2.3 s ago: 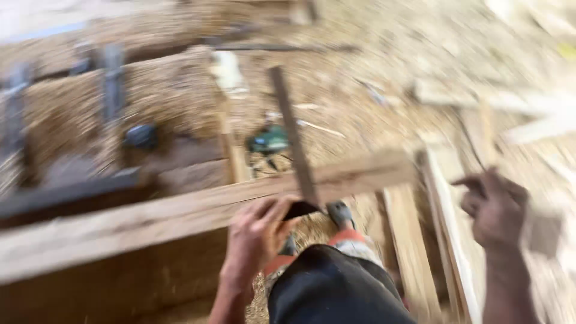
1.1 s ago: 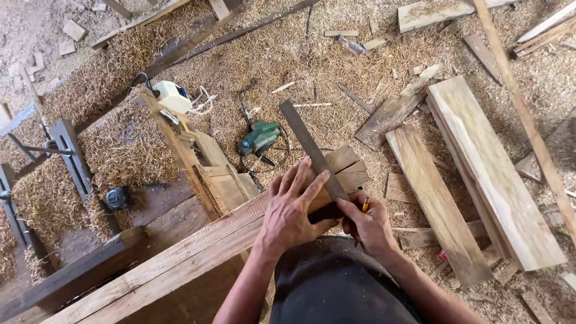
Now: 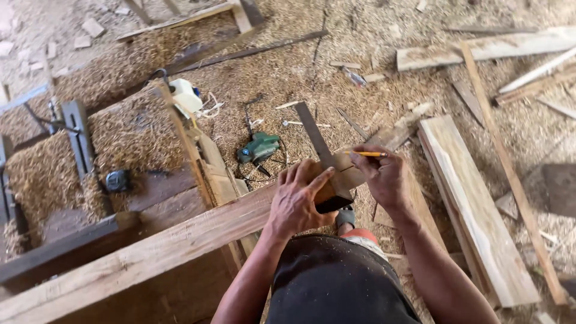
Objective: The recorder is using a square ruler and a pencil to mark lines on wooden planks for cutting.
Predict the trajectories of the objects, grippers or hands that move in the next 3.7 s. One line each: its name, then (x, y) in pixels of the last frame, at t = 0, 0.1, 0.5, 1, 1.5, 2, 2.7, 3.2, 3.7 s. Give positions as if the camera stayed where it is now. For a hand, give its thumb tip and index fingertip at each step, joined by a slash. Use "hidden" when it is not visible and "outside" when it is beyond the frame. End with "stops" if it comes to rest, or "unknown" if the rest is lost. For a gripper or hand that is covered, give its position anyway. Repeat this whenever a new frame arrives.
yellow pencil: (369, 154) (361, 158) (354, 162) (359, 161) (360, 165) (372, 183) (372, 176) (377, 174) (418, 170)
right hand: (355, 157)/(354, 150) (347, 158)/(347, 151) (340, 161)/(340, 154) (348, 165)/(348, 164) (349, 165)/(347, 160) (357, 181)/(355, 178) (353, 173)/(352, 170) (358, 174)/(358, 174) (400, 172)/(392, 173)

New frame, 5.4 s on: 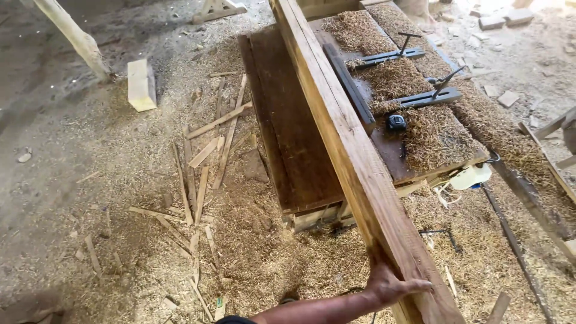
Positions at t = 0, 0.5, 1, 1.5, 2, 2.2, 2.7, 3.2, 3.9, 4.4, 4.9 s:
metal try square with black handle: hidden hidden hidden (533, 281) (507, 277) (515, 274) outside outside outside outside outside
yellow pencil: hidden hidden hidden hidden (504, 287) hidden hidden hidden outside outside outside
long wooden plank with dark knot: (347, 153) (345, 141) (332, 158) (339, 204) (335, 219) (344, 225) (349, 246) (360, 238) (356, 234) stops
long yellowish wooden plank: (364, 144) (364, 144) (364, 144) (441, 198) (449, 224) (466, 233) (485, 273) stops
left hand: (431, 287)/(381, 235) (430, 284)/(373, 235) (383, 270)/(371, 262) (366, 282)/(360, 281) (357, 287)/(352, 286) (357, 286)/(352, 287) (353, 271)/(347, 274) (362, 265)/(356, 267) outside outside outside

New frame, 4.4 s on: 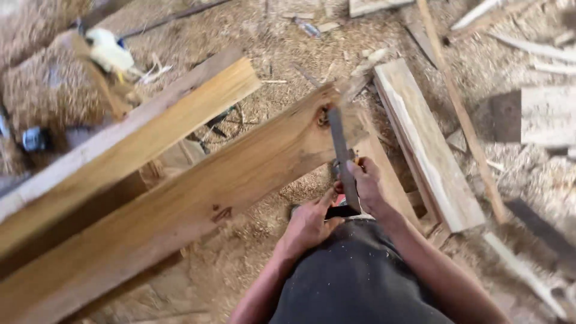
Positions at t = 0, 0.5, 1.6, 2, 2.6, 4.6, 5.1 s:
metal try square with black handle: (344, 167) (324, 154) (320, 110) (319, 96) (417, 90) hidden hidden
yellow pencil: (360, 162) (380, 185) hidden hidden (434, 128) hidden hidden
left hand: (344, 225)/(339, 184) (334, 201)/(335, 186) (318, 190)/(308, 170) (328, 150)/(323, 134) (410, 139)/(426, 106) unknown
right hand: (352, 163)/(351, 165) (368, 186)/(365, 189) (280, 167)/(269, 162) (354, 129)/(347, 123) (423, 123)/(419, 130) unknown

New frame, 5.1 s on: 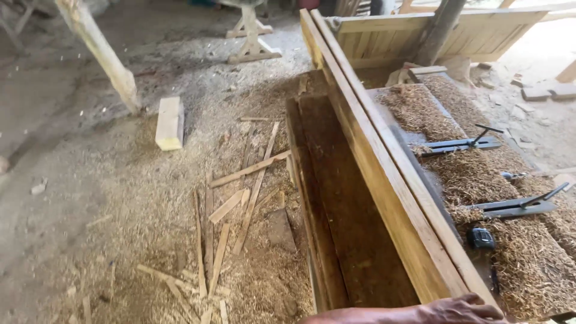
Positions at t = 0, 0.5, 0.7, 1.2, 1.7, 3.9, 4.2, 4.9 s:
metal try square with black handle: hidden hidden outside outside outside (375, 159) (305, 98) (334, 43)
long wooden plank with dark knot: hidden (451, 200) outside outside outside (398, 130) stops

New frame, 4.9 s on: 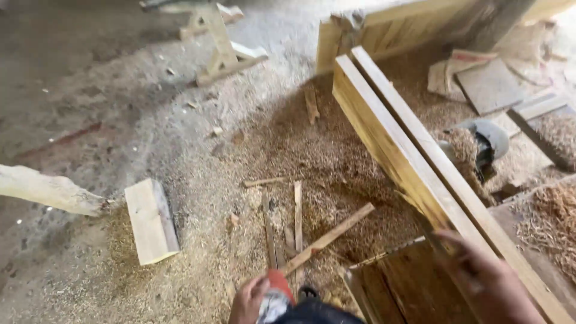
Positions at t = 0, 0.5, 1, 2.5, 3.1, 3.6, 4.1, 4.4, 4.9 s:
metal try square with black handle: (507, 272) (471, 115) (418, 146) (434, 155) (442, 192) (458, 199) (381, 67) (347, 8) (341, 58)
long wooden plank with dark knot: (432, 193) (432, 193) (370, 205) (351, 187) (358, 173) (371, 154) (357, 87) stops
long yellowish wooden plank: (450, 176) (450, 176) (387, 184) (371, 173) (374, 160) (386, 144) (371, 79) stops
left hand: (266, 283)/(267, 276) (263, 86)/(274, 99) (329, 59)/(332, 77) (341, 98)/(341, 107) (345, 82)/(344, 104) (349, 82)/(339, 94) outside (324, 8)/(324, 13) (322, 58)/(323, 66)
right hand: (449, 269)/(435, 244) (429, 141)/(441, 142) (399, 153)/(422, 167) (403, 157)/(417, 172) (416, 191)/(420, 207) (433, 197)/(447, 211) (389, 65)/(392, 69) (365, 9)/(371, 6) (365, 62)/(365, 66)

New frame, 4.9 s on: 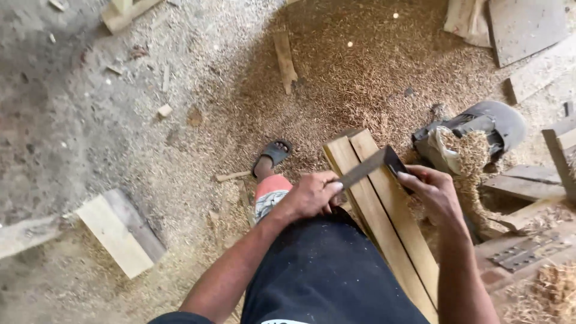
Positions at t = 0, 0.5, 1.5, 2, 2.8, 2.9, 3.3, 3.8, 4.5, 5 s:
metal try square with black handle: (369, 167) (369, 169) (362, 180) (357, 184) (385, 170) (385, 169) (387, 162) (386, 160) (362, 172) (369, 167)
yellow pencil: hidden hidden (382, 156) (384, 128) (387, 82) (429, 94) (436, 151) (435, 154) (379, 148) (385, 139)
left hand: (341, 186)/(341, 192) (342, 183)/(339, 187) (349, 187)/(345, 194) (349, 189)/(346, 197) (358, 184)/(355, 194) (359, 183)/(357, 192) (361, 178)/(359, 187) stops
right hand: (404, 179)/(402, 172) (396, 184)/(394, 181) (366, 156)/(366, 155) (297, 134)/(302, 137) (374, 84)/(366, 91) (414, 91)/(404, 98) (425, 146)/(422, 141) (416, 150)/(414, 147) (365, 155)/(365, 154) (371, 148)/(381, 150)

